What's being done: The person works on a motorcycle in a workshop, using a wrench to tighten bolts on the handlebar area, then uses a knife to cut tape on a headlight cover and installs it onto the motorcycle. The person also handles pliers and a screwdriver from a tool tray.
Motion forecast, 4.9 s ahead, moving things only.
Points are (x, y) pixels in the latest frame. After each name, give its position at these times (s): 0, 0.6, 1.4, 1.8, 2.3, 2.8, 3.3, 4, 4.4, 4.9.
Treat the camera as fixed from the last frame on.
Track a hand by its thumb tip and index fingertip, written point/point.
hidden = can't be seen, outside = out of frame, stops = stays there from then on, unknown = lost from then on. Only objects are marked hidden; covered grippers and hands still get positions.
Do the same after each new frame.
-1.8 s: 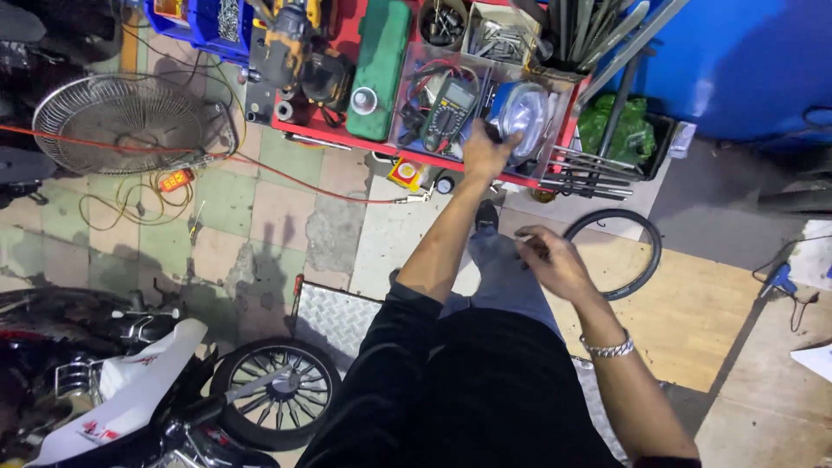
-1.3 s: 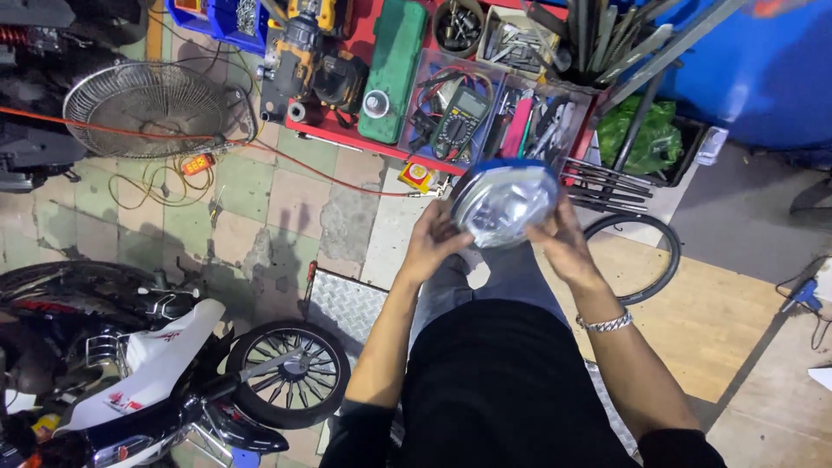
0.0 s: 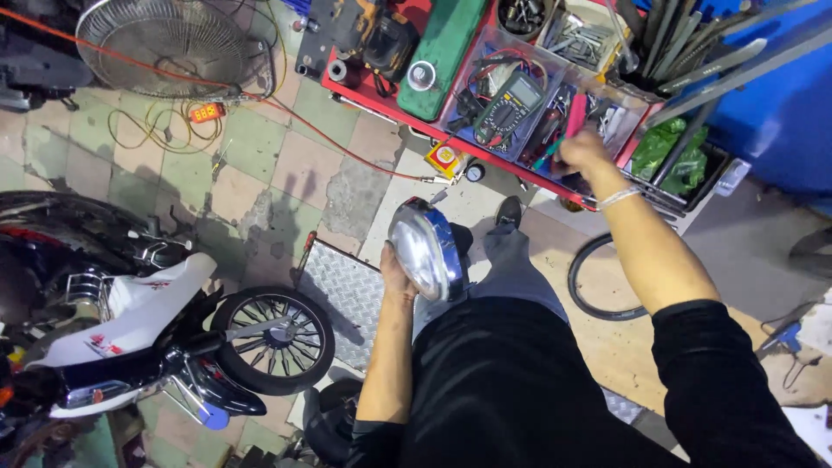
headlight with blue-taped chrome rim: (426, 250) (435, 258) (383, 307) (385, 299) (387, 305) (396, 315) stops
pink utility knife: (575, 120) (556, 172) (502, 264) (478, 289) (469, 293) (454, 297) (457, 301) (457, 299) (460, 302) (457, 306)
left hand: (389, 234)/(418, 222) (400, 251)/(405, 218) (366, 310)/(383, 252) (394, 308)/(395, 256) (397, 322)/(393, 264) (406, 334)/(399, 268) (406, 337)/(398, 273) (404, 335)/(397, 273) (402, 334)/(395, 280) (403, 335)/(393, 280)
right hand: (563, 148)/(570, 134) (566, 176)/(543, 177) (500, 272)/(506, 281) (481, 300)/(474, 278) (467, 302)/(458, 274) (419, 295)/(430, 290) (422, 299)/(431, 292) (421, 299)/(432, 291) (422, 302)/(434, 291) (423, 304)/(435, 298)

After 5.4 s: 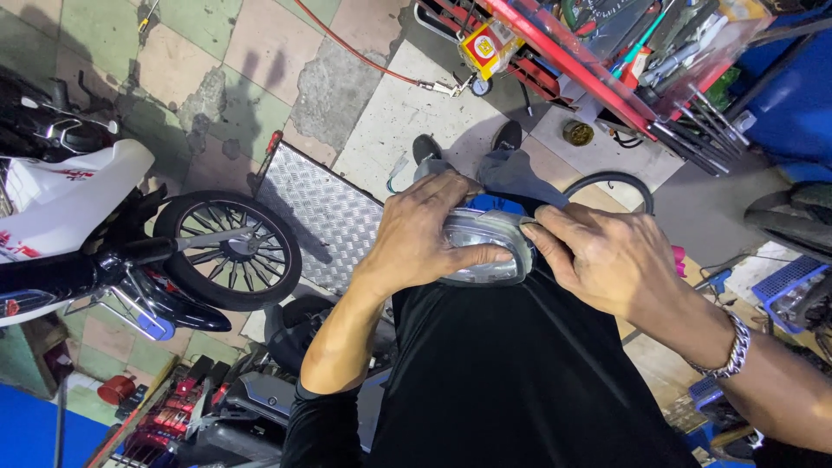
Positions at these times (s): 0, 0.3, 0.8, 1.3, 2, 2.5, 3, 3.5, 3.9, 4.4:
headlight with blue-taped chrome rim: (482, 241) (480, 244) (477, 244) (470, 241) (456, 243) (453, 238) (448, 236) (444, 238) (443, 237) (439, 225)
pink utility knife: (595, 241) (593, 246) (585, 251) (572, 252) (560, 252) (551, 252) (542, 247) (539, 247) (537, 248) (546, 229)
left hand: (508, 258)/(483, 196) (506, 260)/(481, 198) (502, 259)/(475, 199) (494, 257)/(464, 197) (474, 253)/(442, 202) (472, 246)/(437, 195) (463, 237)/(429, 192) (456, 235)/(421, 196) (455, 234)/(421, 194) (455, 244)/(420, 182)
right hand: (531, 229)/(542, 225) (526, 234)/(537, 226) (522, 238)/(536, 227) (516, 239)/(527, 228) (510, 241)/(517, 232) (508, 241)/(517, 234) (501, 237)/(510, 233) (499, 240)/(505, 232) (499, 238)/(504, 233) (512, 251)/(482, 202)

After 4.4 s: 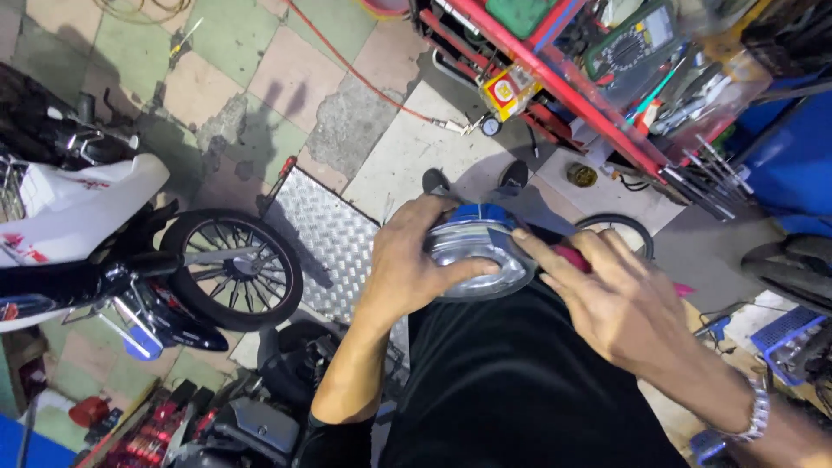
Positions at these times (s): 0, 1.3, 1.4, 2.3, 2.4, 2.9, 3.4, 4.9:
headlight with blue-taped chrome rim: (477, 252) (474, 260) (472, 261) (475, 262) (474, 262) (470, 258) (471, 257) (457, 256)
pink utility knife: (582, 261) (569, 267) (567, 268) (567, 265) (566, 264) (564, 259) (569, 257) (573, 240)
left hand: (493, 271)/(459, 212) (492, 271)/(462, 230) (490, 270)/(461, 231) (489, 275)/(461, 233) (489, 276)/(460, 235) (486, 274)/(456, 232) (487, 270)/(457, 230) (463, 275)/(437, 226)
right hand: (547, 281)/(521, 232) (514, 276)/(538, 254) (513, 276)/(536, 252) (517, 278)/(537, 254) (518, 279)/(539, 260) (520, 278)/(532, 257) (519, 272)/(540, 246) (544, 249)/(544, 248)

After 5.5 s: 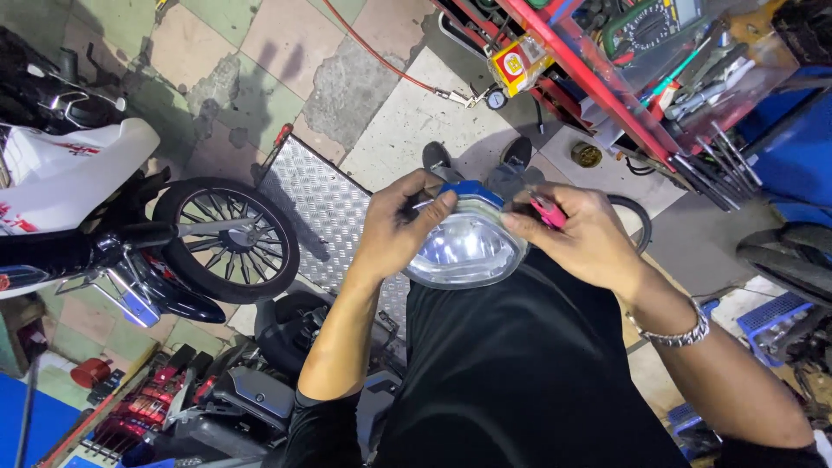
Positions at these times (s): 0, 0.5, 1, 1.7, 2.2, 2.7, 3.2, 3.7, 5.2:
headlight with blue-taped chrome rim: (464, 238) (483, 196) (514, 195) (449, 188) (322, 321) (156, 344) (10, 327) outside outside
pink utility knife: (550, 213) (578, 177) (684, 157) (700, 113) (700, 113) hidden hidden hidden hidden
left hand: (456, 194)/(450, 199) (422, 158)/(436, 171) (482, 153)/(490, 148) (415, 187)/(433, 167) (272, 298)/(282, 260) (193, 329)/(191, 302) outside outside outside
right hand: (504, 222)/(510, 206) (541, 176)/(545, 153) (658, 112)/(645, 135) (546, 247)/(537, 229) (344, 242)/(330, 221) (52, 371)/(66, 385) outside outside outside

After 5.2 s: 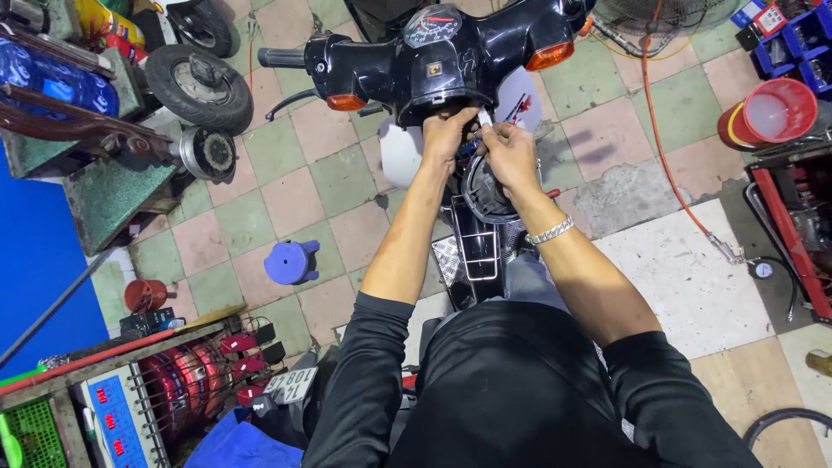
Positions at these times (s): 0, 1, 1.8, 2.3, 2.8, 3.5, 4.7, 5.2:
headlight with blue-taped chrome rim: (491, 189) (481, 184) (454, 158) (456, 126) (453, 127) (459, 145) (454, 146) (450, 143)
left hand: (477, 108)/(472, 112) (456, 125)/(456, 129) (424, 151)/(417, 161) (426, 127)/(408, 132) (417, 134)/(408, 134) (419, 148)/(408, 127) (421, 166)/(402, 139) (418, 158)/(400, 135)
right hand: (486, 124)/(479, 132) (473, 113)/(470, 123) (459, 190)/(479, 139) (491, 124)/(496, 109) (491, 124)/(495, 119) (484, 149)/(497, 126) (467, 173)/(504, 116) (478, 159)/(491, 121)

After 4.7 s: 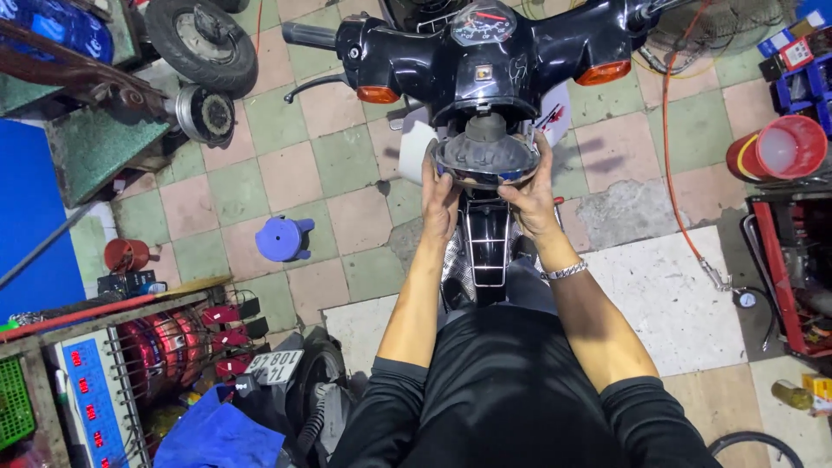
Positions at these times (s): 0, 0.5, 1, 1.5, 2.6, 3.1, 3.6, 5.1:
headlight with blue-taped chrome rim: (485, 156) (480, 151) (486, 132) (486, 121) (495, 113) (486, 121) (489, 127) (492, 149)
left hand: (448, 172)/(429, 140) (446, 164)/(426, 135) (443, 134)/(440, 128) (438, 116)/(451, 113) (479, 143)/(466, 24) (459, 143)/(432, 129) (452, 144)/(459, 134) outside
right hand: (495, 186)/(541, 131) (508, 173)/(526, 134) (523, 137)/(527, 130) (520, 117)/(519, 114) (506, 148)/(518, 30) (515, 141)/(537, 114) (509, 152)/(521, 126) outside

